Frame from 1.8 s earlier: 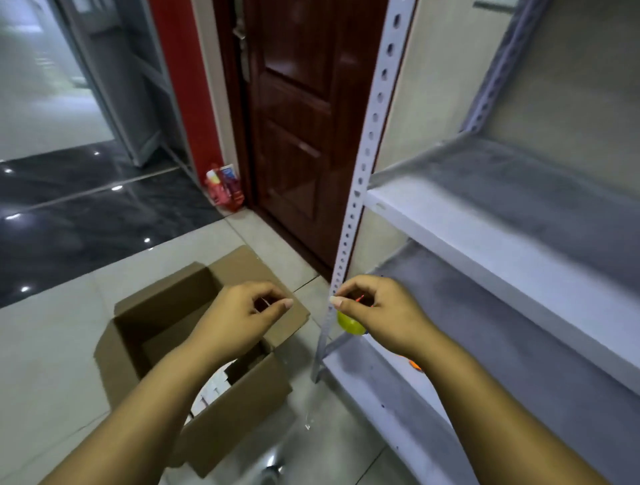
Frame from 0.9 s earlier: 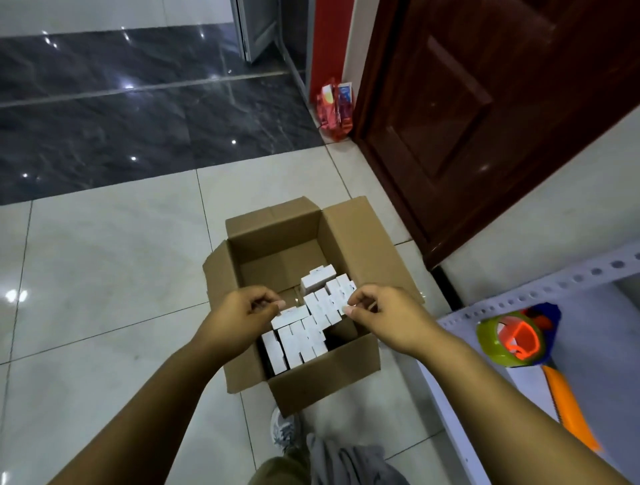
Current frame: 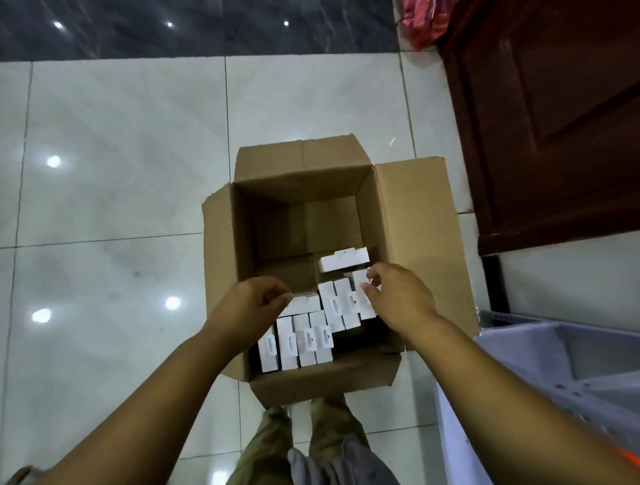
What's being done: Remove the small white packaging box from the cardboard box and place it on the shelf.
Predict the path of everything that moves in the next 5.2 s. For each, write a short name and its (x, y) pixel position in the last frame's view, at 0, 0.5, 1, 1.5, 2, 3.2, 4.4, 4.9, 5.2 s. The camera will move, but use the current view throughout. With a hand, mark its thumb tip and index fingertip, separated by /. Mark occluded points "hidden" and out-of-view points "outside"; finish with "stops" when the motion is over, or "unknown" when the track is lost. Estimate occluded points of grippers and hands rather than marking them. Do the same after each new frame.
white charger box: (344, 260) (337, 260) (333, 241) (308, 262) (260, 288) (225, 305) (229, 332) outside hidden
white charger box: (301, 305) (301, 305) (301, 305) (301, 305) (301, 305) (296, 282) (331, 363) outside outside
left hand: (290, 293)/(294, 293) (298, 279)/(301, 280) (297, 277)/(299, 278) (292, 267)/(273, 242) (250, 292)/(231, 286) (216, 305)/(197, 304) (234, 352)/(238, 304) outside/(451, 473) unknown
right hand: (361, 276)/(366, 267) (346, 267)/(348, 241) (346, 238)/(354, 228) (339, 246)/(338, 233) (304, 266)/(311, 244) (306, 285)/(315, 269) (474, 307)/(431, 298) outside unknown

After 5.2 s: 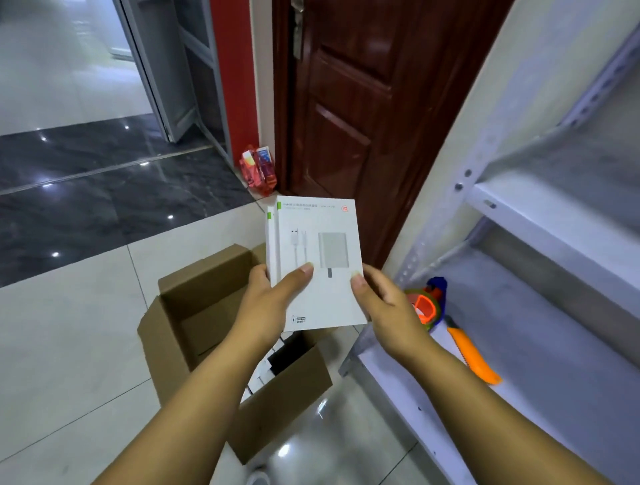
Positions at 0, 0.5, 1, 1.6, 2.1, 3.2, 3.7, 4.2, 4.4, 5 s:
white charger box: (272, 245) (362, 203) (605, 247) outside hidden outside outside outside outside outside
white charger box: (320, 263) (423, 238) outside outside hidden hidden hidden outside outside outside
left hand: (308, 264)/(289, 258) (406, 236)/(400, 234) outside outside unknown
right hand: (354, 274)/(346, 262) (460, 265)/(438, 250) outside unknown

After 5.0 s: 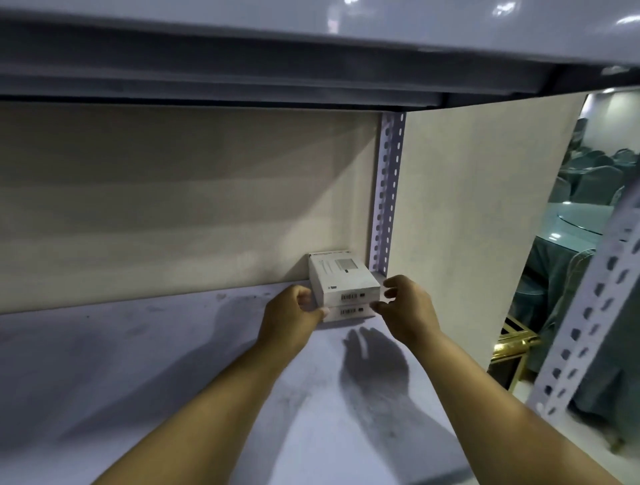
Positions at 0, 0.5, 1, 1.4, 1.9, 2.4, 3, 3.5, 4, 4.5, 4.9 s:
left hand: (326, 308)/(311, 295) (231, 381)/(220, 366) outside unknown
right hand: (374, 300)/(385, 283) (286, 356)/(293, 349) outside unknown

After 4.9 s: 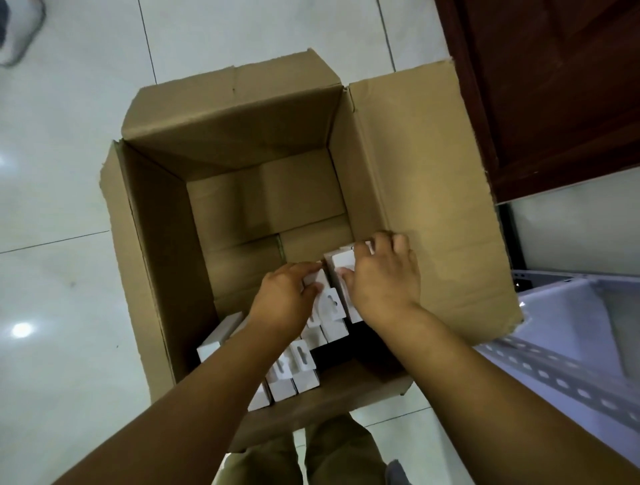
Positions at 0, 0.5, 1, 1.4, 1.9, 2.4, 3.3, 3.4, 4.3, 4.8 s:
white charger box: (346, 283) (335, 266) (336, 254) (322, 217) (283, 236) (271, 240) (292, 291) (292, 288) (306, 269) (272, 269)
white charger box: (366, 249) (360, 235) (354, 218) (371, 268) (322, 271) (315, 277) (254, 257) (245, 254) (237, 265) (222, 255)
left hand: (319, 279)/(318, 258) (311, 282)/(309, 261) (307, 280)/(302, 252) (313, 291)/(293, 213) (296, 303)/(257, 237) (316, 304)/(271, 240) (257, 290)/(256, 268) (252, 297)/(253, 273) (217, 284)/(213, 263) (259, 306)/(227, 262)
right hand: (340, 259)/(358, 237) (333, 266)/(356, 242) (341, 245)/(365, 208) (370, 190)/(384, 180) (334, 196)/(347, 195) (301, 234)/(342, 210) (326, 249)/(338, 212) (306, 262)/(325, 229) (314, 279)/(317, 249) (279, 268)/(287, 243)

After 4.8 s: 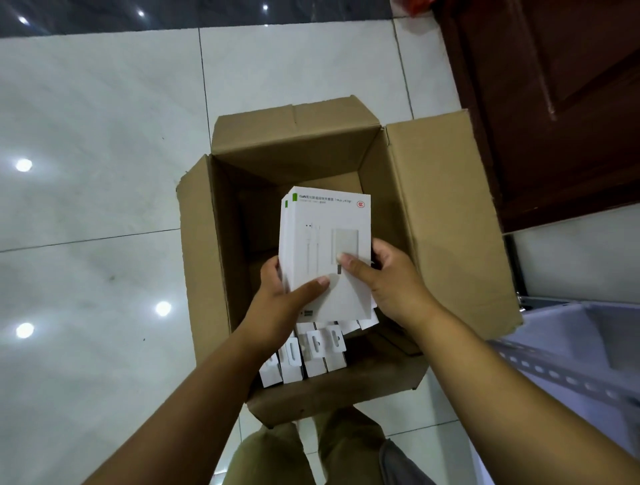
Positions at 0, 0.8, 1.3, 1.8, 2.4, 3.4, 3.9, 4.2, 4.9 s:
white charger box: (331, 255) outside hidden hidden hidden hidden hidden hidden hidden
white charger box: (286, 245) (403, 336) hidden hidden hidden hidden hidden hidden hidden
left hand: (323, 279)/(293, 249) outside/(424, 383) unknown
right hand: (339, 253)/(342, 237) outside unknown

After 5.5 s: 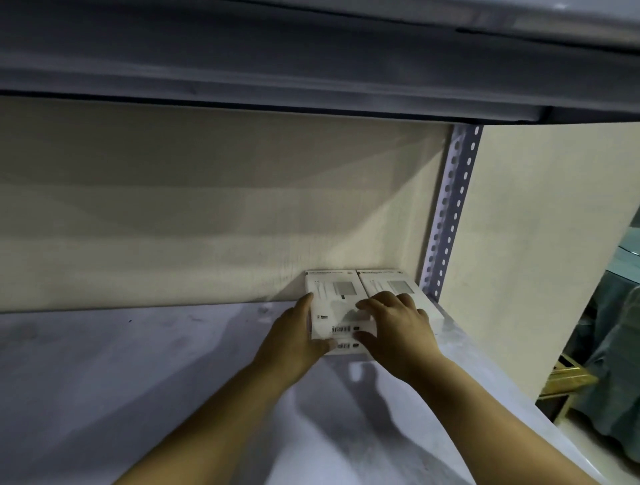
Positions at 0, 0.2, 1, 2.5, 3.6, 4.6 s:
left hand: (337, 339)/(322, 294) (320, 340)/(301, 298) outside unknown
right hand: (351, 325)/(353, 293) (342, 323)/(347, 297) outside/(78, 481) unknown

